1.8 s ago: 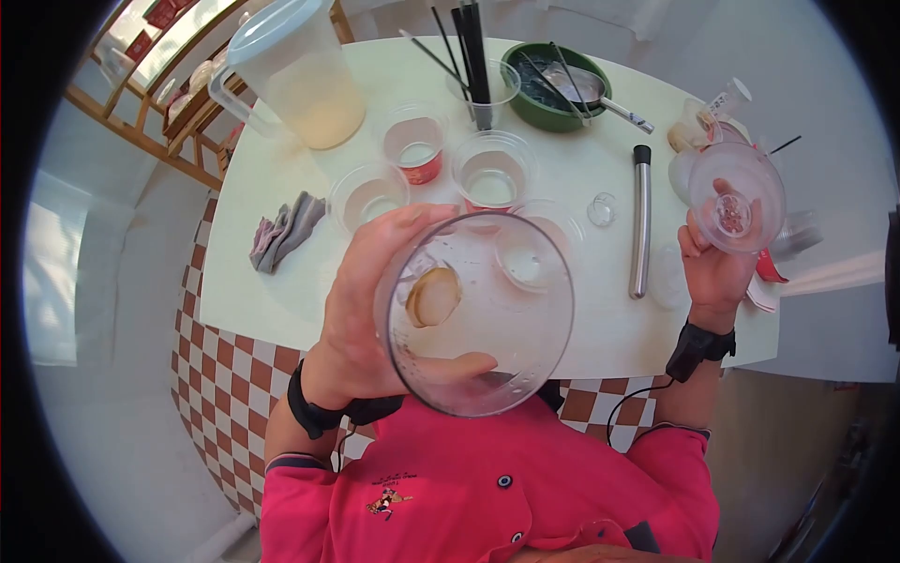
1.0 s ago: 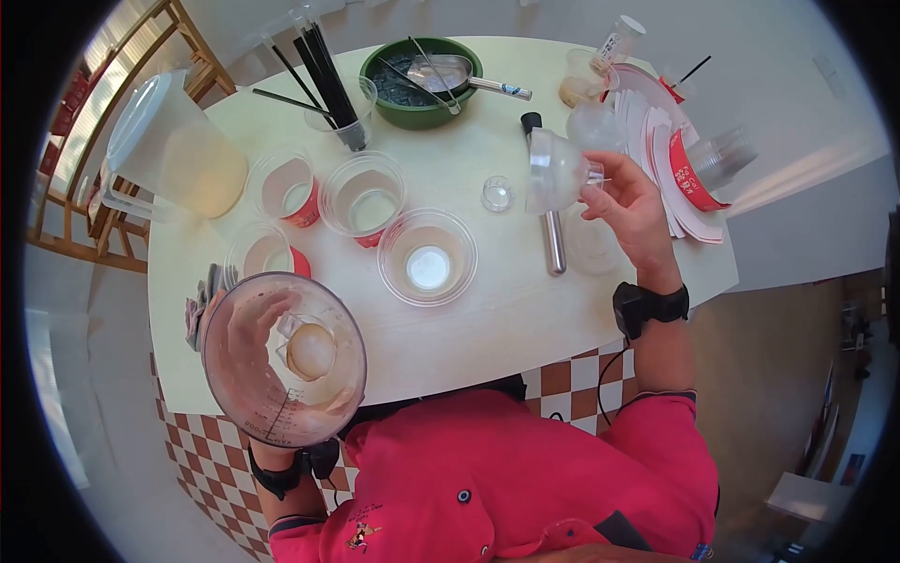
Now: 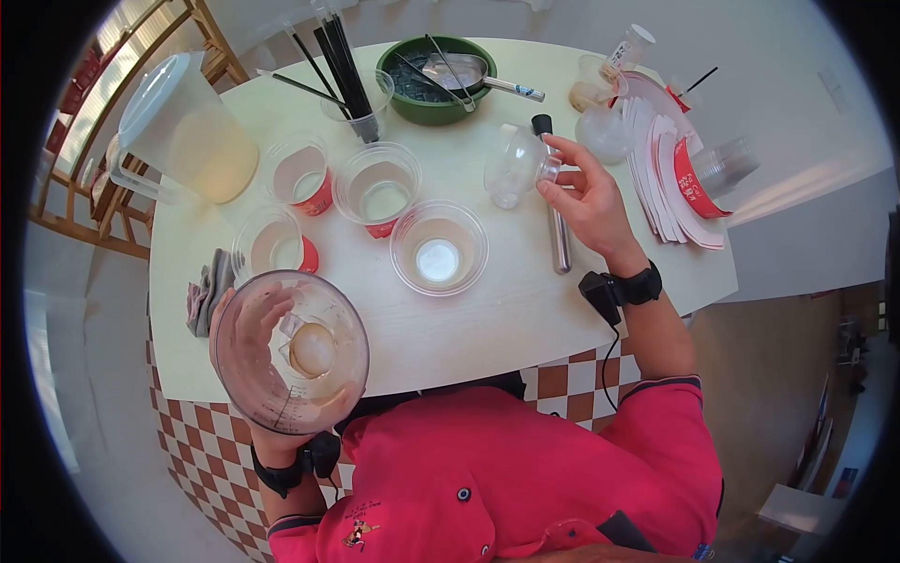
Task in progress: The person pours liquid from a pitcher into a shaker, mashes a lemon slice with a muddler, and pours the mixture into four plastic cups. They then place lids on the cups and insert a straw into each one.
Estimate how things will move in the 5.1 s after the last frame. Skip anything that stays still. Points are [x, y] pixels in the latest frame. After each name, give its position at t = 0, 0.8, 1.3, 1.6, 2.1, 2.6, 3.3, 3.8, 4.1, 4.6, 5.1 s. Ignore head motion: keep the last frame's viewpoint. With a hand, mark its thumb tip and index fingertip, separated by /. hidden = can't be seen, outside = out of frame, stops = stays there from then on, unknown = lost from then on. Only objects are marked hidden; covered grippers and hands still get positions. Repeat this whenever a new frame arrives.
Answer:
clear measuring shaker cup: [295, 352] [301, 346] [303, 345] [306, 342] [301, 344] [300, 348] [291, 351] [287, 347] [272, 347] [251, 347] [277, 298]
clear domed shaker strainer lid: [516, 165] [507, 181] [459, 160] [459, 160] [494, 167] [502, 171] stops
small clear shaker cap: [506, 193] [506, 193] [506, 193] [506, 193] [506, 193] [506, 193] [506, 193] [477, 114] [456, 64] hidden hidden
metal tongs: [443, 76] [443, 76] [443, 76] [443, 76] [443, 76] [443, 76] [443, 76] [443, 76] [443, 76] [439, 46] [411, 273]
lemon slice: [312, 349] [311, 348] [310, 347] [314, 346] [305, 349] [303, 353] [286, 360] [279, 357] [263, 358] [223, 346] [245, 305]
left hand: [346, 381]/[241, 286] [355, 389]/[238, 288] [352, 387]/[245, 291] [355, 382]/[284, 299] [351, 385]/[261, 297] [351, 387]/[243, 298] [340, 392]/[227, 306] [335, 389]/[223, 304] [322, 383]/[207, 307] [300, 369]/[177, 296] [316, 321]/[199, 249]
right hand: [542, 186]/[549, 140] [533, 219]/[527, 138] [536, 198]/[547, 181] [506, 181]/[522, 146] [524, 161]/[519, 150] [522, 173]/[520, 165] [443, 148]/[423, 135] [456, 149]/[456, 142] [452, 85]/[458, 61] [443, 65]/[455, 42] [543, 301]/[462, 204]

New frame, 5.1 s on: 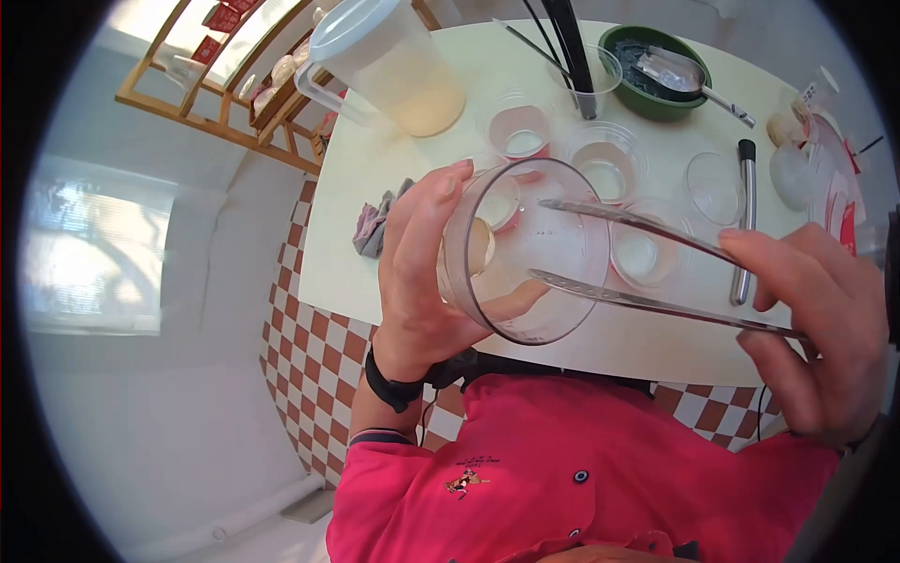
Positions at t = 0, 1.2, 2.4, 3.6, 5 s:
clear measuring shaker cup: [517, 251] [627, 284] [646, 311] [601, 96] [805, 77]
metal tongs: [668, 270] [665, 296] [650, 329] [711, 58] [851, 218]
lemon slice: [478, 246] [637, 282] hidden [672, 49] hidden
left hand: [535, 281]/[454, 178] [598, 291]/[623, 202] [632, 321]/[645, 245] [624, 168]/[551, 25] [787, 93]/[814, 52]
right hand: [765, 334]/[746, 232] [711, 344]/[714, 276] [694, 364]/[686, 306] [734, 82]/[734, 71] [842, 245]/[858, 237]

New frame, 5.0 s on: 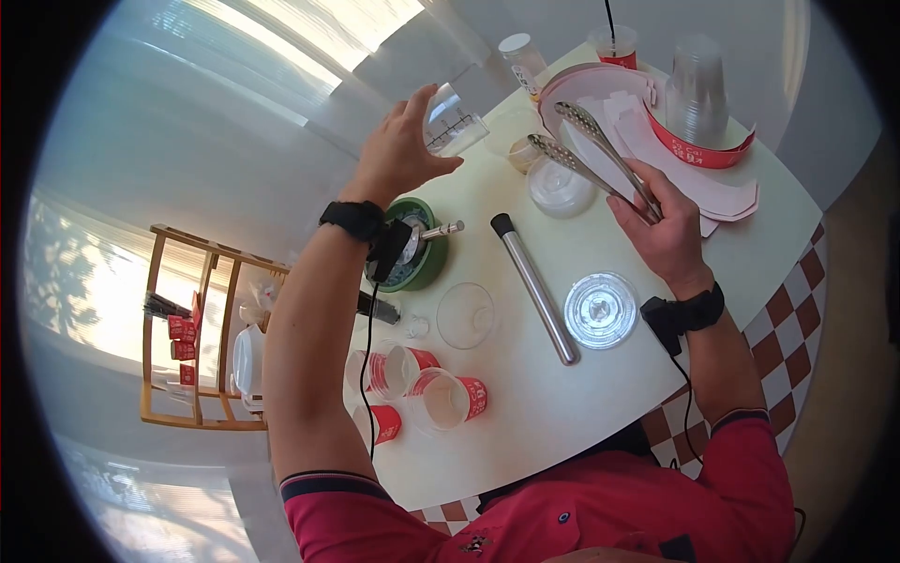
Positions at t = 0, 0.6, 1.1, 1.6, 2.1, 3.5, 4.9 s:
clear measuring shaker cup: [450, 124] [485, 114] [490, 111] [434, 118] [322, 423] [395, 485] [384, 466]
clear domed shaker strainer lid: [467, 315] [467, 315] [467, 315] [467, 315] [467, 315] [467, 315] [363, 454]
metal tongs: [598, 162] [613, 148] [610, 152] [616, 153] [597, 159] [398, 260] [398, 260]
left hand: [454, 162]/[432, 88] [455, 118]/[493, 83] [462, 103]/[504, 76] [434, 155]/[420, 70] [346, 420]/[237, 388] [428, 494]/[358, 471] [416, 481]/[350, 454]
right hand: [616, 200]/[627, 161] [625, 189]/[641, 153] [624, 190]/[640, 155] [627, 191]/[643, 156] [617, 197]/[625, 159] [483, 353]/[438, 289] [401, 472]/[325, 435]

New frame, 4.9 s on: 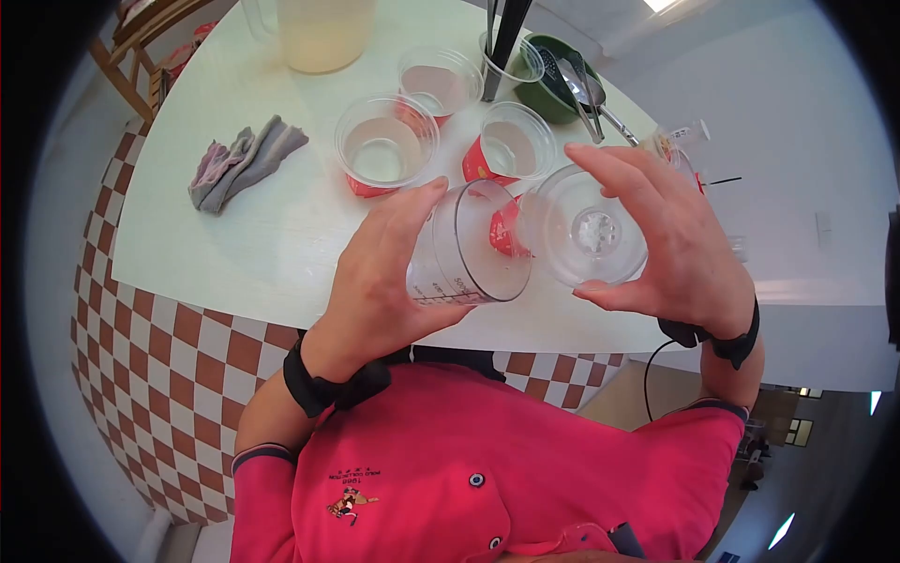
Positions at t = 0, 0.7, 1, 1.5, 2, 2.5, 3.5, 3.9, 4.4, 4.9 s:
clear measuring shaker cup: [468, 246] [412, 256] [395, 266] [399, 281] [384, 279] [378, 296] [383, 283] [383, 296] [349, 285] [394, 283]
clear domed shaker strainer lid: [588, 228] [437, 249] [421, 250] [413, 255] [391, 232] [379, 243] [353, 270] [393, 291] [333, 291] [401, 276]
left hand: [462, 296]/[444, 184] [430, 300]/[392, 194] [425, 302]/[389, 196] [421, 309]/[389, 209] [414, 299]/[388, 220] [411, 295]/[392, 213] [412, 315]/[383, 211] [422, 337]/[376, 231] [398, 322]/[356, 238] [429, 316]/[367, 222]
right hand: [595, 284]/[578, 151] [474, 295]/[347, 196] [478, 262]/[365, 209] [434, 277]/[358, 225] [393, 272]/[351, 246] [374, 310]/[334, 238] [356, 291]/[335, 265] [616, 244]/[616, 200] [546, 171]/[537, 138] [560, 175]/[560, 164]

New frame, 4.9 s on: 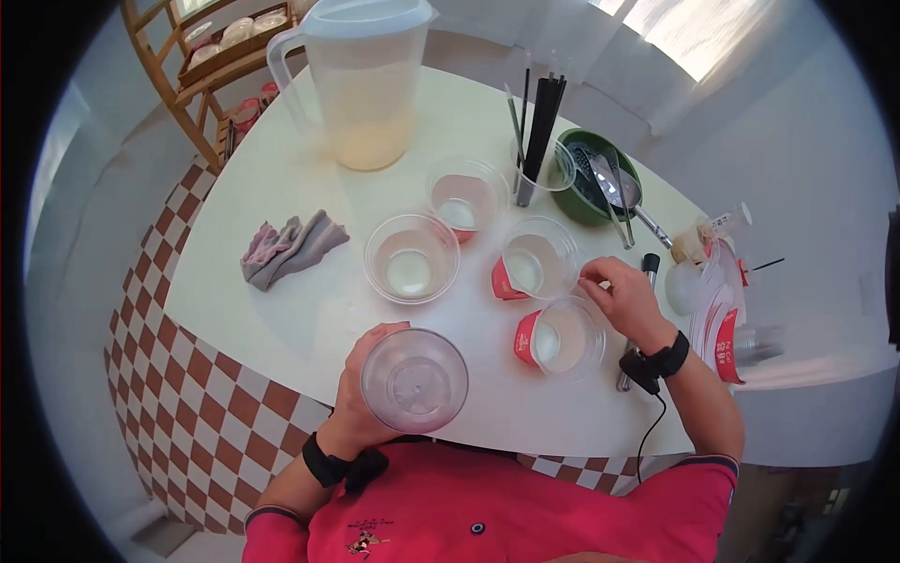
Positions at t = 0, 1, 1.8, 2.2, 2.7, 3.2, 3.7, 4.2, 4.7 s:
clear measuring shaker cup: [412, 383] [441, 377] [433, 387] [401, 388] [649, 378] [633, 292] stops
clear domed shaker strainer lid: [416, 380] [443, 380] [407, 384] [408, 398] [729, 414] [674, 280] stops
small clear shaker cap: [596, 286] [378, 406] [376, 388] [414, 409] [778, 434] [700, 275] stops
left hand: [441, 415]/[388, 332] [432, 415]/[377, 333] [428, 415]/[372, 327] [428, 426]/[376, 334] [444, 421]/[440, 347] [447, 404]/[458, 375] [448, 406]/[453, 382] [409, 385]/[410, 376] [396, 311]/[350, 234]
right hand: [587, 285]/[588, 273] [420, 424]/[353, 380] [380, 405]/[364, 346] [383, 446]/[417, 367] [667, 462]/[765, 370] [651, 298]/[697, 262] [683, 385]/[694, 370] [393, 486]/[422, 479] [382, 487]/[406, 474]

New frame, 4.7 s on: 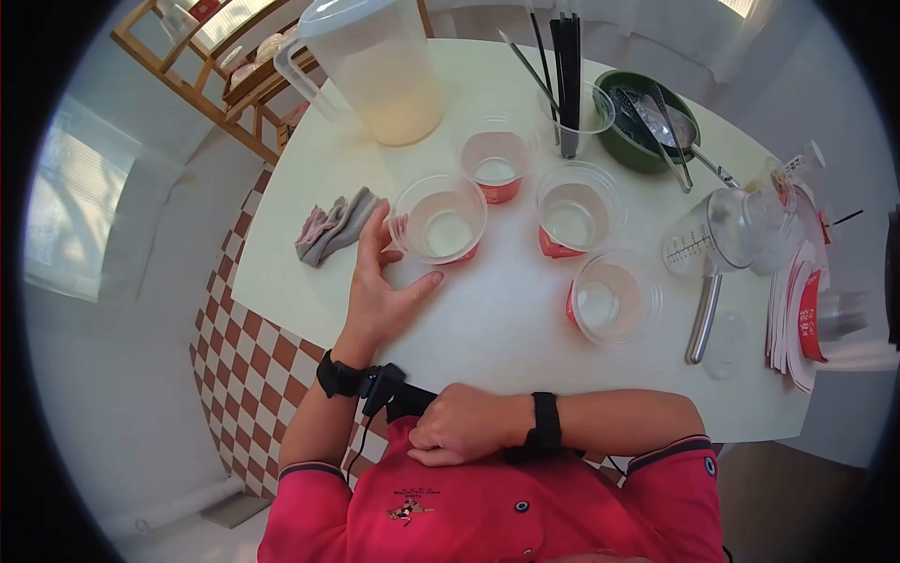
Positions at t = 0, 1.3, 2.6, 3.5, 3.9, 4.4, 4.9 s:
flat clear plastic cup lid: [726, 345] [726, 345] [726, 345] [726, 345] [726, 345] [729, 340] [764, 340]
left hand: [436, 275]/[384, 204] [437, 255]/[408, 186] [464, 271]/[408, 183] [465, 265]/[405, 181] [454, 261]/[399, 181] [449, 256]/[393, 181] [450, 260]/[390, 182]
right hand: [416, 454]/[444, 443] [416, 444]/[420, 438] [434, 456]/[443, 445] [462, 484]/[492, 478] [710, 389]/[753, 353] [707, 362]/[753, 301] [736, 368]/[784, 312]

